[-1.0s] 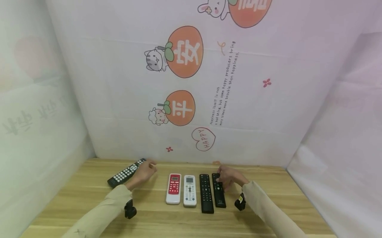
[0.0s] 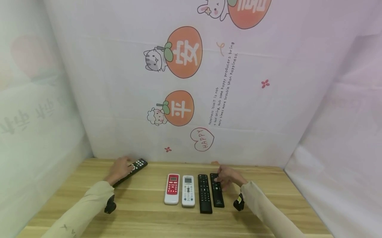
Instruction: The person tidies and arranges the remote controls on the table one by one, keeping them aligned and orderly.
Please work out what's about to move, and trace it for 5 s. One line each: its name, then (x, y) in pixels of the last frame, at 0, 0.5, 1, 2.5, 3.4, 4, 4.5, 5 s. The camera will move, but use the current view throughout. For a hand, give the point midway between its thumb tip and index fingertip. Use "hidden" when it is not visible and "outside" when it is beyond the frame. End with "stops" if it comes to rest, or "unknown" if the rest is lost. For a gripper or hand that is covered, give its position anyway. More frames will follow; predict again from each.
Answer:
black remote control with white buttons: (128, 173) (128, 174) (129, 175) (144, 178) (151, 182) (152, 188) stops
left hand: (135, 164) (133, 168) (134, 169) (146, 172) (154, 174) (155, 179) (154, 182) (156, 182)

